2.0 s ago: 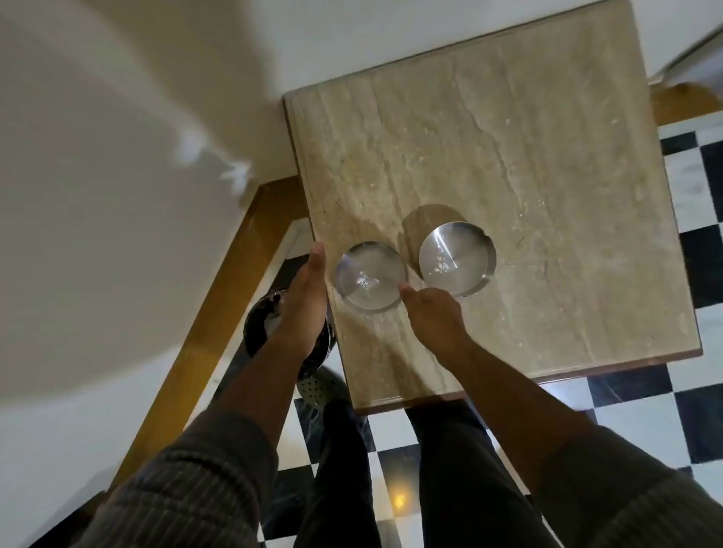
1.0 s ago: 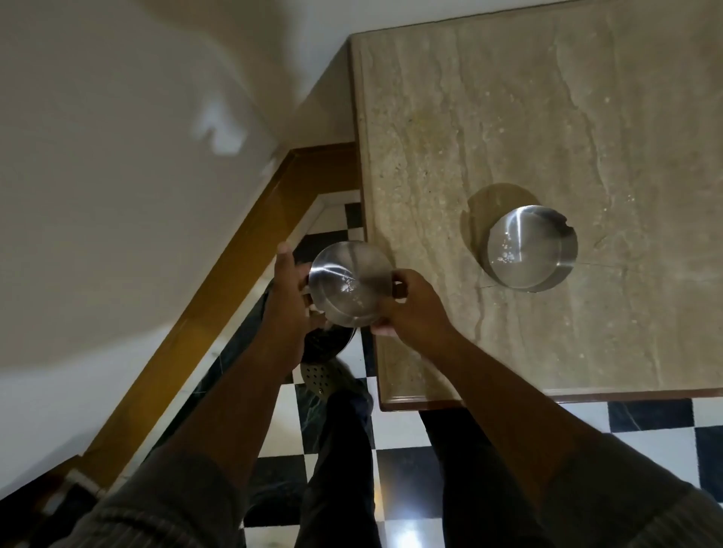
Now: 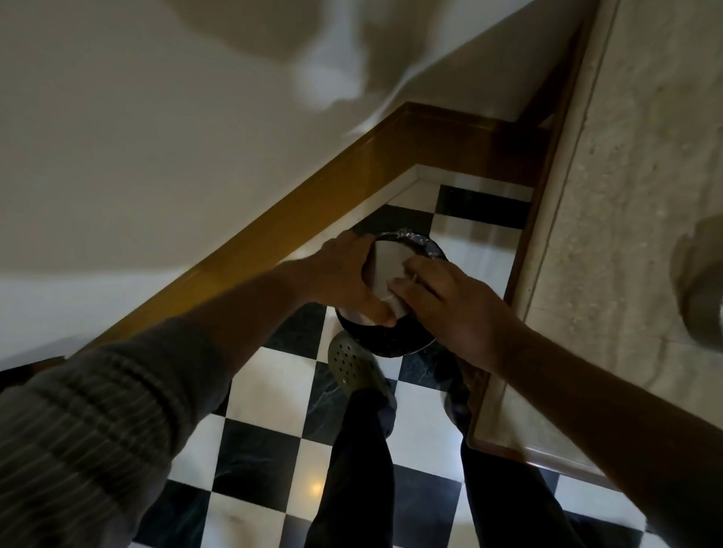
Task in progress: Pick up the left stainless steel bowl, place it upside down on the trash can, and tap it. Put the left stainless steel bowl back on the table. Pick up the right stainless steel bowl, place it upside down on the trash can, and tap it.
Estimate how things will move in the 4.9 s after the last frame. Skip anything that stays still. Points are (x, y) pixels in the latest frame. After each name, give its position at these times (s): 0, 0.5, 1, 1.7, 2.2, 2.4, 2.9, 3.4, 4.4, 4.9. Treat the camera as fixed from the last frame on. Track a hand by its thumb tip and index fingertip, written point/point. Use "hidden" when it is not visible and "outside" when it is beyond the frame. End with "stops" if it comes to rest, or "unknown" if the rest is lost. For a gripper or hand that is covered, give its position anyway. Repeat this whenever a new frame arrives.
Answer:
stainless steel bowl: (384, 280) (398, 266) (405, 263) (396, 275) (406, 286) (442, 288) (632, 265) (624, 273) stops
left hand: (395, 326)/(383, 255) (406, 317)/(386, 225) (412, 307)/(382, 222) (410, 316)/(380, 235) (356, 260)/(369, 267) (405, 262)/(407, 264) (620, 219)/(598, 221) (616, 236)/(608, 238) outside outside
right hand: (418, 319)/(404, 282) (388, 368)/(403, 261) (409, 370)/(399, 265) (424, 313)/(404, 279) (457, 275)/(446, 265) (502, 285)/(484, 270) (694, 291)/(678, 259) (642, 315)/(634, 295) outside outside

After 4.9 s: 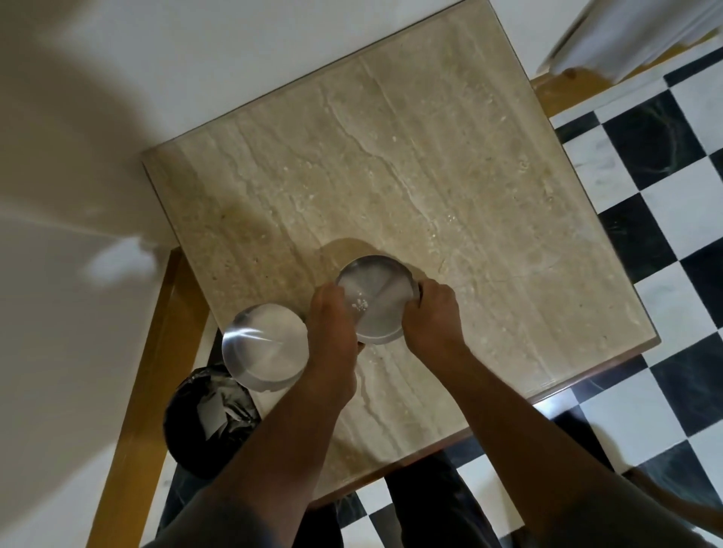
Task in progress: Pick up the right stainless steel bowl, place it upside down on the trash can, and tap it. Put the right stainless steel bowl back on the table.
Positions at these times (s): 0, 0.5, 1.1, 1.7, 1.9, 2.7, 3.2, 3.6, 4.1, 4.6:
stainless steel bowl: (376, 299) (301, 292) (150, 431) (173, 436) (184, 424) (190, 414) (193, 427) (204, 424) (191, 445) (169, 438)
left hand: (345, 286)/(361, 283) (228, 292)/(257, 290) (57, 467)/(86, 448) (118, 450)/(133, 448) (133, 466)/(150, 424) (183, 465)/(149, 398) (184, 476)/(152, 417) (195, 477)/(157, 414) (145, 463)/(155, 448) (60, 473)/(82, 467)
right hand: (419, 303)/(412, 293) (339, 295)/(336, 279) (156, 445)/(156, 424) (171, 455)/(163, 437) (181, 447)/(163, 420) (175, 541)/(160, 447) (197, 539)/(163, 450) (231, 514)/(170, 451) (186, 470)/(182, 441) (179, 424)/(188, 436)

